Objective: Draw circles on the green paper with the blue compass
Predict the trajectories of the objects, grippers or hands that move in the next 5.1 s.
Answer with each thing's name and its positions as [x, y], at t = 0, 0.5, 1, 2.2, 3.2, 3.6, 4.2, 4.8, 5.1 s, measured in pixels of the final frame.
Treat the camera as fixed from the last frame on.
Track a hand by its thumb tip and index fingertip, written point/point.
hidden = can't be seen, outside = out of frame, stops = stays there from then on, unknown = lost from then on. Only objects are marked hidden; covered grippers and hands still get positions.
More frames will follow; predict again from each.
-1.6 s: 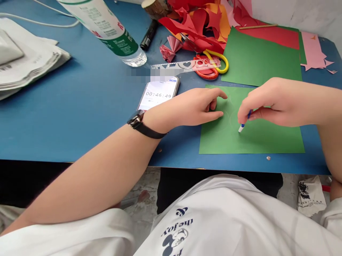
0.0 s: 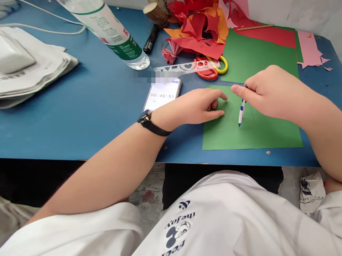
blue and white drawing compass: [242, 111] [256, 103] [244, 107] [275, 88] [275, 82] [274, 83] [271, 85] [264, 88] [263, 86]
left hand: [221, 112]/[225, 104] [223, 112]/[225, 106] [239, 117]/[232, 119] [231, 132]/[228, 96] [224, 130]/[220, 99] [223, 130]/[220, 99] [225, 129]/[220, 95] [222, 130]/[221, 96] [222, 129]/[220, 96]
right hand: [231, 88]/[256, 101] [254, 76]/[286, 94] [244, 80]/[258, 107] [285, 59]/[282, 79] [285, 64]/[288, 75] [281, 65]/[287, 75] [269, 72]/[271, 76] [259, 69]/[258, 73] [262, 67]/[260, 74]

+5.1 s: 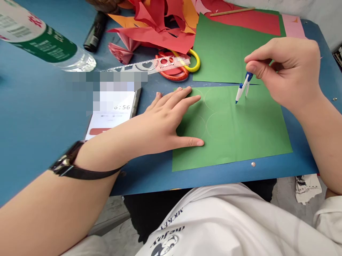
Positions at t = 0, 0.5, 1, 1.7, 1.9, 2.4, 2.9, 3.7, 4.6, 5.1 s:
blue and white drawing compass: [245, 85] [244, 87] [244, 81] [242, 79] [248, 74] [266, 84] [258, 94] [254, 94] [252, 79] [256, 97]
left hand: [204, 138]/[199, 98] [204, 138]/[202, 103] [205, 135]/[203, 104] [206, 132]/[210, 105] [205, 132]/[209, 106] [207, 132]/[209, 105] [210, 133]/[211, 102] [211, 130]/[213, 103] [205, 129]/[210, 105] [204, 129]/[209, 105]
right hand: [241, 61]/[240, 70] [242, 67]/[239, 73] [245, 62]/[246, 69] [240, 60]/[240, 63] [249, 54]/[256, 56] [277, 73]/[293, 80] [256, 79]/[275, 89] [258, 81]/[277, 97] [246, 64]/[257, 67] [264, 98]/[270, 94]

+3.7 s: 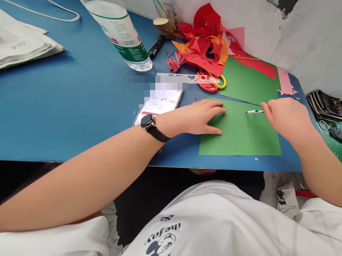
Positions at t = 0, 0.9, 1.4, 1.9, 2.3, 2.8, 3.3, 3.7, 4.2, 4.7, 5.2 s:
blue and white drawing compass: [256, 112] [257, 102] [260, 113] [258, 107] [251, 100] [263, 106] [261, 102] [265, 105] [267, 100] [269, 94] [261, 117]
right hand: [260, 104]/[271, 116] [254, 93]/[261, 96] [266, 114]/[267, 113] [256, 102]/[255, 99] [251, 92]/[254, 87] [272, 107]/[272, 109] [278, 96]/[265, 101] [279, 100]/[273, 106] unknown

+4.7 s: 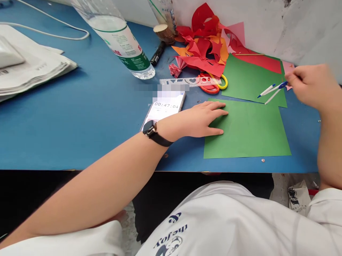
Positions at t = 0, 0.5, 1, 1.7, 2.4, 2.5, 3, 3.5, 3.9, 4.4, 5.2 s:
blue and white drawing compass: [274, 90] [266, 115] [266, 116] [263, 123] [257, 122] [256, 118] [270, 117] [267, 131] [262, 118] [271, 132] [260, 123]
left hand: [223, 132]/[226, 116] [221, 131]/[222, 116] [217, 132]/[221, 117] [219, 133]/[219, 114] [225, 133]/[220, 114] [225, 134]/[220, 115] [223, 131]/[220, 115] [228, 130]/[223, 112] stops
right hand: [280, 72]/[293, 89] [279, 104]/[289, 114] [278, 103]/[282, 110] [267, 109]/[264, 116] [254, 103]/[249, 109] [250, 99]/[253, 104] [274, 107]/[296, 116] [271, 127]/[289, 142] [261, 100]/[275, 115] [277, 124]/[300, 138] [268, 120]/[262, 128]

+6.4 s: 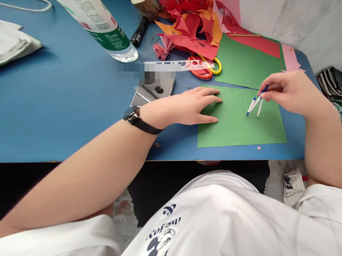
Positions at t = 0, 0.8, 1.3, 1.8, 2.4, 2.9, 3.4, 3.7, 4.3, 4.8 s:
blue and white drawing compass: [257, 102] [265, 122] [259, 103] [271, 119] [260, 107] [270, 120] [269, 109] [263, 102] [266, 101] [259, 105]
left hand: [217, 118]/[220, 103] [219, 118]/[221, 102] [218, 120]/[221, 102] [217, 119]/[221, 102] [216, 120]/[218, 103] [216, 121]/[218, 103] [197, 83]/[190, 66] [173, 93]/[146, 57] [183, 100]/[160, 62] [228, 117]/[228, 98]
right hand: [263, 97]/[260, 96] [265, 121]/[280, 133] [258, 81]/[273, 96] [274, 112]/[290, 122] [260, 96]/[256, 103] [274, 118]/[270, 121] [265, 108]/[264, 103] [262, 105]/[263, 95] [265, 103]/[270, 96] [255, 115]/[270, 104]

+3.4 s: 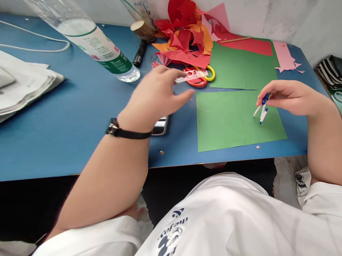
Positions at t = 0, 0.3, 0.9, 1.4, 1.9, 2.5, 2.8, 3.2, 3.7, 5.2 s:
blue and white drawing compass: [263, 107] [258, 100] [261, 99] [254, 104] [244, 114] [241, 116] [240, 119] [240, 119] [283, 83] [283, 79]
left hand: [192, 91]/[185, 76] [173, 103]/[146, 73] [182, 108]/[158, 76] [224, 120]/[224, 101] [231, 128]/[231, 106] [231, 127]/[232, 114] [231, 126]/[228, 122] [232, 126]/[226, 123] [164, 109]/[151, 85] [156, 98]/[149, 92]
right hand: [259, 107]/[259, 102] [258, 103]/[257, 94] [259, 101]/[265, 93] [250, 115]/[265, 102] [240, 123]/[251, 115] [236, 124]/[247, 118] [236, 126]/[247, 122] [238, 125]/[248, 121] [281, 86]/[289, 85] [282, 83]/[283, 79]

